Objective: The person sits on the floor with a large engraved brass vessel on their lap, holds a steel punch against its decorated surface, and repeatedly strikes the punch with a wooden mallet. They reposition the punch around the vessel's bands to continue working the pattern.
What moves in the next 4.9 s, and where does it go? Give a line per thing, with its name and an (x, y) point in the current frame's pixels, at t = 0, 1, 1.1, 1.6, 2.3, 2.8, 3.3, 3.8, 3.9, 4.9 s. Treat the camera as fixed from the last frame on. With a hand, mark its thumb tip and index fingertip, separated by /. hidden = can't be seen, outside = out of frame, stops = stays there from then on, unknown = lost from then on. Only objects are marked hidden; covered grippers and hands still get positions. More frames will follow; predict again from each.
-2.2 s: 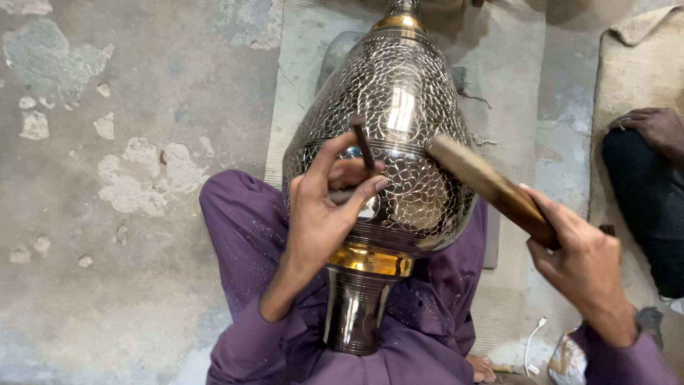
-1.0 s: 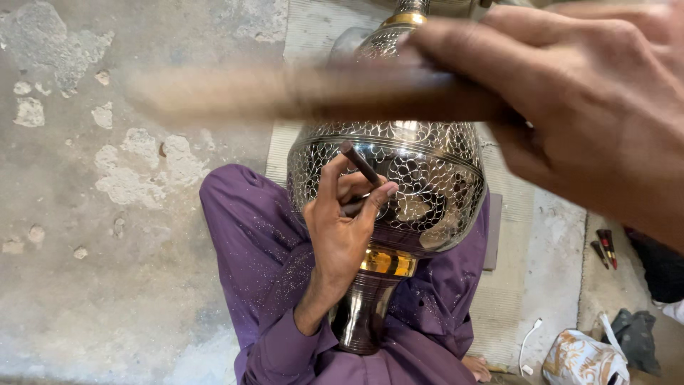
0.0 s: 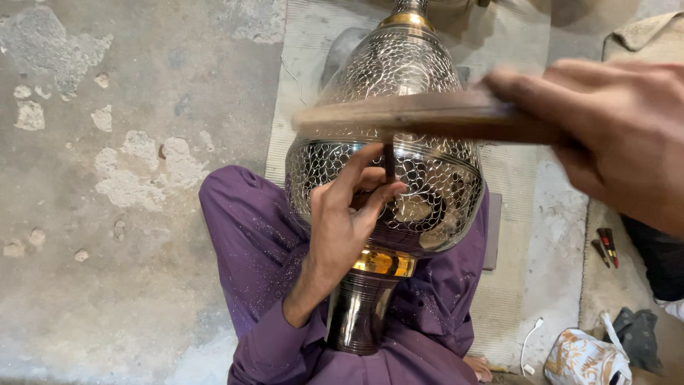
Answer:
steel punch: (389, 160) (458, 202) (458, 198) (386, 151) (374, 159) (359, 181) (370, 170) (402, 167) (407, 174) (423, 175)
flat wooden mallet: (438, 118) (587, 215) (544, 213) (488, 156) (387, 70) (312, 139) (352, 94) (467, 70) (445, 134) (508, 156)
left hand: (393, 181)/(386, 148) (414, 213)/(456, 194) (419, 201)/(457, 187) (394, 184)/(384, 141) (391, 183)/(374, 151) (386, 191)/(364, 182) (391, 191)/(371, 162) (401, 188)/(399, 155) (403, 191)/(407, 157) (409, 195)/(425, 164)
right hand: (542, 127)/(497, 79) (545, 231)/(588, 209) (535, 233)/(560, 202) (560, 201)/(530, 148) (514, 112)/(460, 47) (450, 136)/(385, 84) (505, 134)/(451, 74) (549, 155)/(540, 76) (559, 158)/(542, 89) (562, 219)/(567, 172)

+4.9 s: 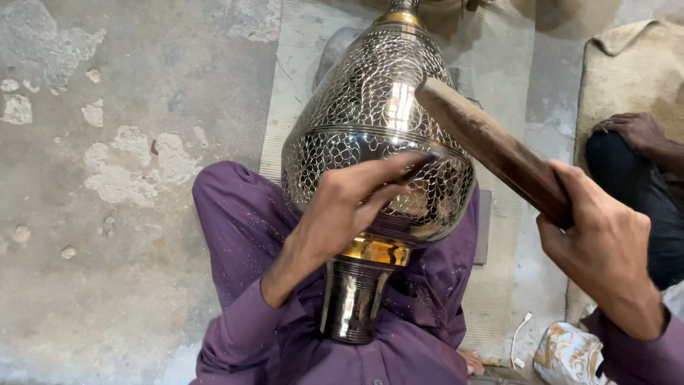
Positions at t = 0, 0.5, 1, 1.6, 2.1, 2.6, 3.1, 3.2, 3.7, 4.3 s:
steel punch: (417, 167) (401, 153) (406, 158) (390, 161) (390, 166) (374, 178) (366, 196) (367, 196) (389, 170) (434, 182)
flat wooden mallet: (497, 152) (485, 151) (490, 93) (481, 66) (432, 120) (391, 137) (367, 170) (294, 167) (420, 101) (490, 158)
left hand: (403, 187)/(419, 156) (392, 184)/(398, 139) (394, 183)/(403, 147) (390, 185)/(385, 150) (387, 185)/(385, 154) (380, 189)/(373, 164) (378, 201)/(357, 184) (380, 199)/(358, 188) (389, 192)/(382, 161) (403, 202)/(431, 173)
right hand: (549, 212)/(553, 165) (552, 196)/(525, 138) (577, 157)/(553, 90) (548, 137)/(528, 42) (549, 136)/(488, 77) (521, 138)/(455, 89) (487, 147)/(401, 127) (467, 153)/(400, 118) (533, 157)/(503, 94) (548, 206)/(561, 170)

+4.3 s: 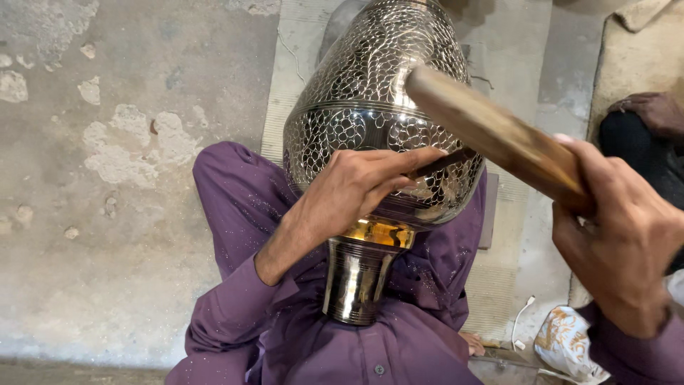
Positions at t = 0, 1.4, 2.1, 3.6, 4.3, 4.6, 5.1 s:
steel punch: (440, 164) (419, 143) (423, 142) (383, 163) (434, 171) stops
flat wooden mallet: (500, 139) (575, 97) (494, 95) (441, 130) (497, 144) (522, 161) (494, 154)
left hand: (408, 185)/(438, 154) (398, 168)/(413, 128) (403, 164)/(420, 127) (392, 177)/(381, 149) (407, 187)/(436, 163) (402, 188)/(432, 164) (400, 183)/(435, 162)
right hand: (558, 190)/(576, 151) (577, 180)/(604, 110) (591, 155)/(581, 85) (562, 147)/(506, 81) (566, 199)/(547, 141) (578, 199)/(598, 146) (575, 190)/(565, 142)

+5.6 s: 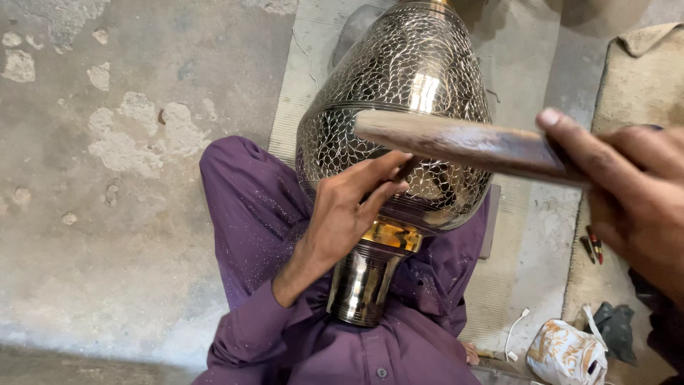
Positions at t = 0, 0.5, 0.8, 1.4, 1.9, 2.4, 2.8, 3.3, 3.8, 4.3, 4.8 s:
steel punch: (408, 168) (378, 173) (423, 158) (425, 162) (440, 176) (442, 210) (409, 163) (401, 167) (374, 170) (386, 163) (393, 162)
flat wooden mallet: (476, 145) (462, 153) (500, 124) (574, 105) (605, 141) (515, 228) (507, 186) (547, 112) (448, 140) (493, 125) (474, 138)
left hand: (397, 181)/(407, 155) (389, 187)/(377, 158) (406, 184)/(417, 146) (403, 183)/(420, 148) (412, 197)/(438, 164) (413, 201)/(458, 199) (398, 182)/(408, 148) (391, 188)/(396, 160) (386, 186)/(375, 159) (395, 185)/(388, 153) (396, 185)/(391, 154)
right hand: (601, 181)/(560, 133) (588, 168)/(534, 117) (580, 166)/(560, 113) (594, 195)/(634, 126) (567, 215)/(603, 175) (548, 226)/(568, 223) (558, 223)/(557, 193) (598, 188)/(609, 116) (571, 181)/(546, 114) (589, 174)/(582, 108) (568, 179)/(564, 101)

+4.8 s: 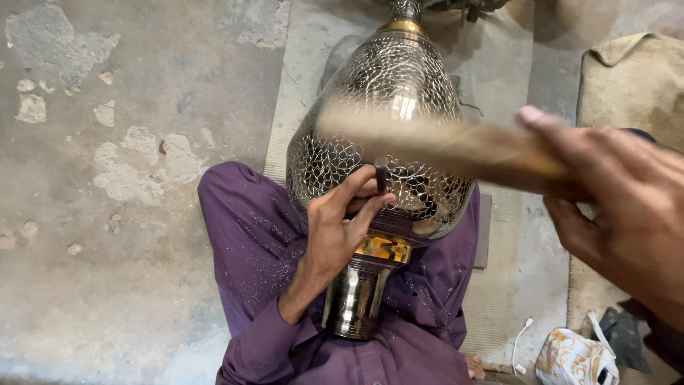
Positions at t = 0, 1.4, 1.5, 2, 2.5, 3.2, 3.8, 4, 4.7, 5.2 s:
steel punch: (382, 176) (401, 181) (403, 183) (408, 187) (399, 196) (404, 190) (402, 189) (401, 193) (379, 188) (269, 140)
flat wooden mallet: (454, 150) (495, 193) (494, 189) (498, 192) (491, 210) (491, 200) (499, 198) (498, 209) (502, 214) (490, 207)
left hand: (386, 198)/(379, 169) (386, 200)/(402, 169) (386, 201)/(404, 173) (386, 202)/(408, 177) (381, 207)/(407, 194) (382, 204)/(406, 181) (382, 205)/(405, 178) (381, 206)/(405, 183) (374, 195)/(389, 180) (270, 128)/(293, 134)
right hand: (546, 183)/(531, 111) (536, 224)/(525, 179) (541, 226)/(530, 185) (552, 218)/(545, 182) (548, 221)/(552, 192) (541, 228)/(523, 187) (563, 227)/(548, 186) (559, 224)/(555, 187) (552, 236)/(553, 205) (463, 237)/(466, 197)

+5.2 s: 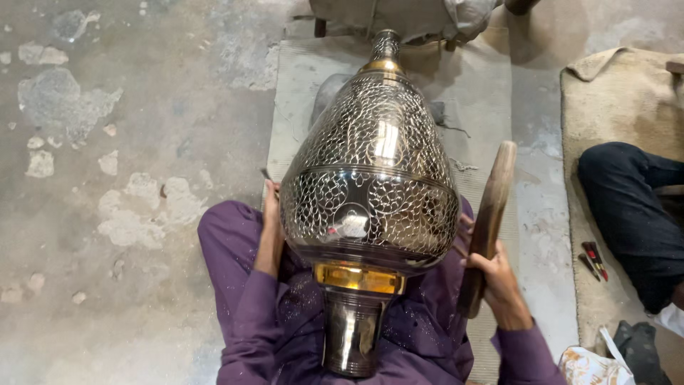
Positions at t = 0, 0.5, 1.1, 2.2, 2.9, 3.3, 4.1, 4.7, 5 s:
large engraved brass vessel: (372, 187) (368, 193) (365, 187) (390, 188) stops
steel punch: (266, 175) (282, 171) (267, 165) (435, 154) (444, 174) (436, 161) (429, 152) (450, 174) (451, 177)
flat wooden mallet: (487, 227) (485, 242) (454, 236) (482, 217) (535, 189) (506, 178) (494, 161) (517, 191) (527, 199)
left hand: (266, 164)/(289, 168) (288, 167)/(307, 179) (270, 150)/(275, 150) (414, 180)/(439, 141) (416, 191)/(448, 166) (415, 185)/(439, 155) (416, 176)/(426, 150) (426, 197)/(452, 165) (425, 200)/(451, 167)
right hand: (464, 259)/(463, 217) (462, 265)/(460, 228) (435, 247)/(437, 224) (445, 251)/(457, 233) (496, 233)/(522, 201) (503, 220)/(524, 173) (518, 203)/(521, 152) (493, 239)/(515, 201) (498, 240)/(519, 211)

